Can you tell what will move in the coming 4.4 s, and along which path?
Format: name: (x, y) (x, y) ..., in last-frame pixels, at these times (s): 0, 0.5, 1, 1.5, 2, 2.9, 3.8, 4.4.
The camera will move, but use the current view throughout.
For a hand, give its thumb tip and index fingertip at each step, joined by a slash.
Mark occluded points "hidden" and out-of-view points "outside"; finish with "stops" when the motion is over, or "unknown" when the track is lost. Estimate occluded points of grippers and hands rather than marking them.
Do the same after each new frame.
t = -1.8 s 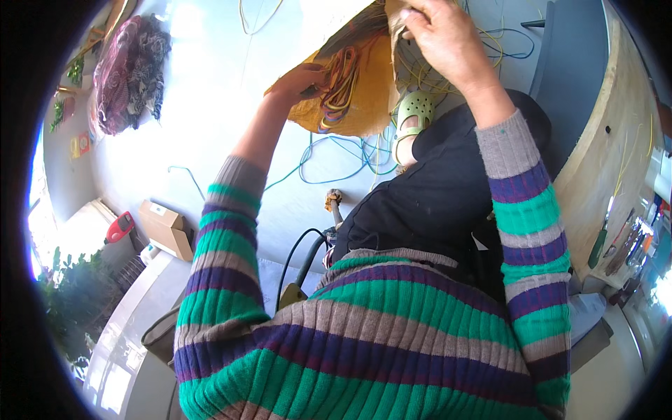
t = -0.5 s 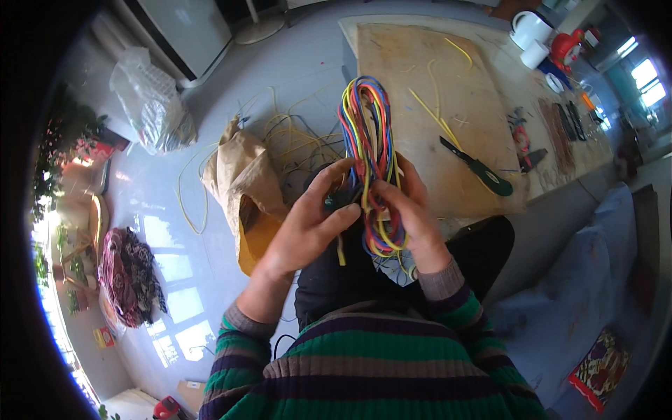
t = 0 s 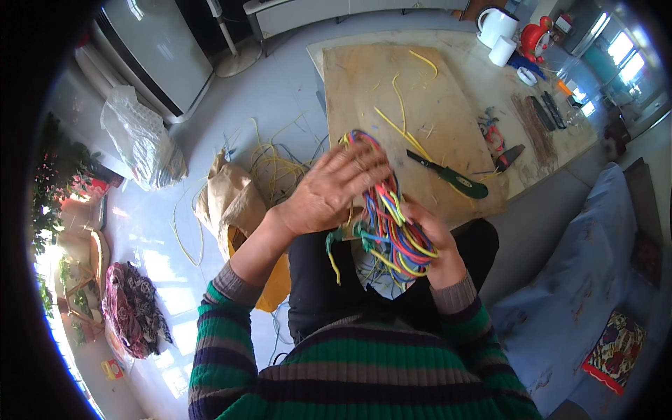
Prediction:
bundle of red, yellow and blue wires: (386, 208) (421, 188) (414, 154) (409, 152) (408, 167) (403, 184) (359, 172) (361, 166)
left hand: (356, 208)/(388, 167) (387, 203)/(396, 174) (408, 177)/(410, 140) (398, 175)/(403, 133) (387, 146)/(383, 142) (357, 133)/(357, 127) (344, 123)/(339, 118) (328, 122)/(326, 123)
right hand: (399, 205)/(381, 195) (468, 192)/(432, 184) (416, 145)/(443, 98) (412, 138)/(441, 94) (431, 137)/(456, 103) (470, 183)/(494, 154) (413, 214)/(409, 177) (431, 208)/(416, 170)

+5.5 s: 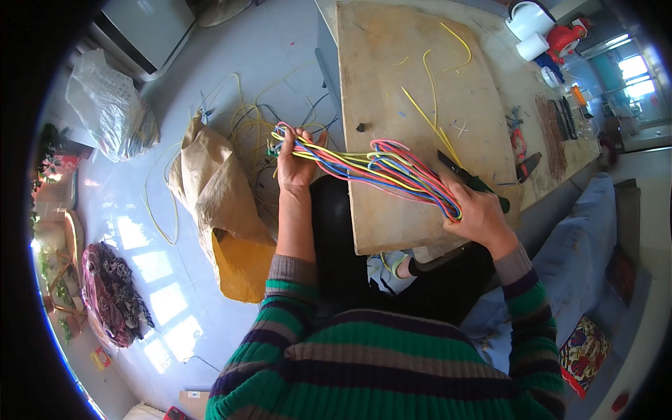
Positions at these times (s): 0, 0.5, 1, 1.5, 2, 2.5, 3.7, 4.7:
bundle of red, yellow and blue wires: (378, 168) (375, 162) (382, 161) (372, 156) (373, 152) (386, 158) (440, 218) (410, 214)
left hand: (285, 128)/(292, 130) (294, 172)/(296, 163) (334, 153)/(342, 127) (336, 154)/(352, 134) (338, 158)/(351, 138) (344, 158)/(343, 141) (358, 165)/(389, 157) (290, 143)/(302, 130)
right hand: (449, 214)/(444, 175) (444, 218)/(444, 177) (432, 222)/(445, 177) (388, 183)/(398, 156) (377, 165)/(388, 146) (394, 168)/(402, 144) (491, 164)/(482, 140) (525, 152)/(525, 129)

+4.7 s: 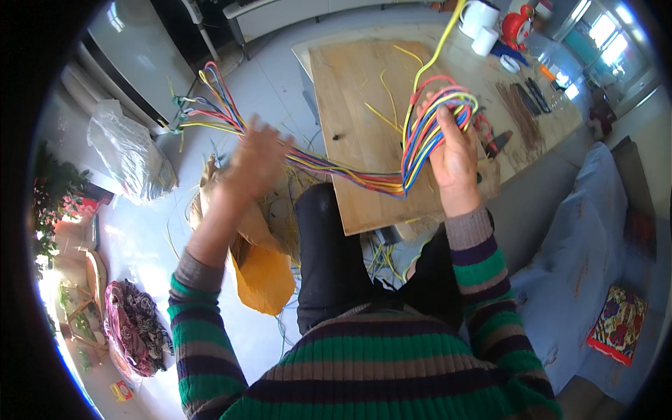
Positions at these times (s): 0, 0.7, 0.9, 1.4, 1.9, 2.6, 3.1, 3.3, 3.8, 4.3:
bundle of red, yellow and blue wires: (368, 181) (388, 183) (387, 181) (352, 169) (327, 168) (337, 175) (333, 168) (317, 157) (328, 170) (315, 171)
left hand: (282, 156)/(290, 145) (357, 167)/(356, 167) (357, 162)/(355, 162) (321, 152)/(321, 149) (296, 160)/(299, 156) (305, 177)/(307, 168) (302, 164)/(306, 156) (289, 152)/(297, 136) (317, 177)/(323, 170) (256, 138)/(280, 145)
right hand: (441, 108)/(439, 93) (474, 140)/(480, 120) (482, 145)/(502, 117) (430, 174)/(423, 145) (421, 181)/(413, 153) (425, 198)/(421, 171) (425, 197)/(425, 167) (418, 194)/(422, 165) (411, 201)/(416, 175) (405, 203)/(414, 164)

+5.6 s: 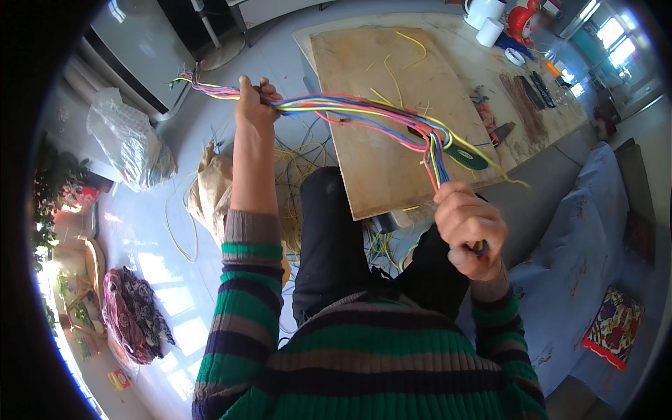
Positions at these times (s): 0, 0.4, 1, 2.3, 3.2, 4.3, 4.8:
bundle of red, yellow and blue wires: (346, 110) (357, 87) (350, 133) (333, 131) (338, 138) (349, 120) (351, 121)
left hand: (238, 76)/(255, 84) (228, 97)/(248, 102) (221, 123)/(239, 129) (243, 132)/(251, 134) (247, 139)/(253, 138) (237, 145)/(251, 142) (237, 138)/(249, 138)
right hand: (443, 247)/(458, 243) (493, 158)/(496, 140) (523, 134)/(496, 128) (419, 141)/(424, 112) (417, 124)/(432, 125) (461, 72)/(464, 72) (488, 83)/(480, 73)

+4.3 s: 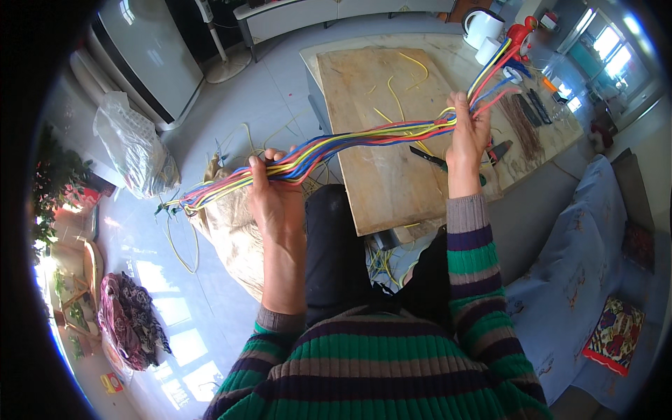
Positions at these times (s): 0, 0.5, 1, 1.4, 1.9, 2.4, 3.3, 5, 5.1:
bundle of red, yellow and blue wires: (357, 140) (358, 141) (365, 137) (362, 150) (362, 158) (359, 163) (371, 142) (339, 129) (336, 131)
left hand: (250, 160)/(263, 157) (248, 153)/(259, 153) (264, 142)/(274, 143) (268, 145)/(280, 150) (270, 161)/(281, 161) (256, 175)/(265, 170) (244, 144)/(255, 145) (280, 114)/(287, 109) (291, 103)/(298, 97)
right hand: (461, 95)/(463, 94) (486, 105)/(478, 95) (485, 113)/(487, 119) (463, 129)/(457, 134) (470, 123)/(466, 122) (480, 121)/(464, 119) (478, 135)/(461, 117) (410, 85)/(415, 91) (405, 85)/(412, 89)

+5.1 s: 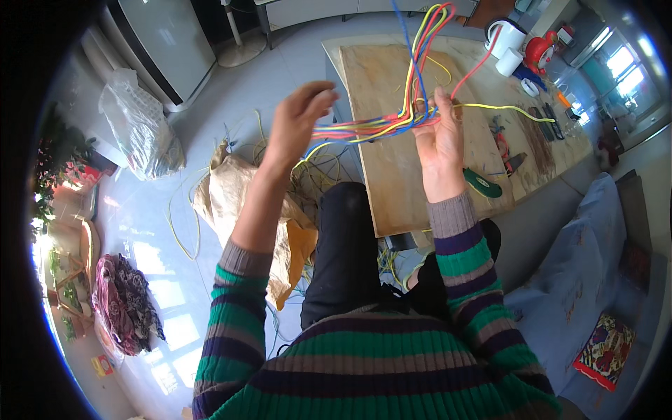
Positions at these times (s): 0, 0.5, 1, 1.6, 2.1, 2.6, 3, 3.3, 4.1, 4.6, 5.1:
bundle of red, yellow and blue wires: (362, 129) (382, 114) (306, 158) (232, 172) (277, 126) (302, 115) (306, 104) (334, 141) (344, 156) (347, 162) (340, 143)
left hand: (319, 95)/(325, 89) (394, 65)/(395, 68) (129, 51)/(132, 51) unknown
right hand: (439, 90)/(443, 94) (384, 104)/(405, 87) (474, 106)/(477, 109) (408, 48)/(407, 42) (260, 99)/(269, 77) (302, 62)/(297, 65) outside/(328, 8) (466, 10)/(455, 19) (533, 30)/(529, 41) (537, 52)/(533, 63) (460, 27)/(457, 36)

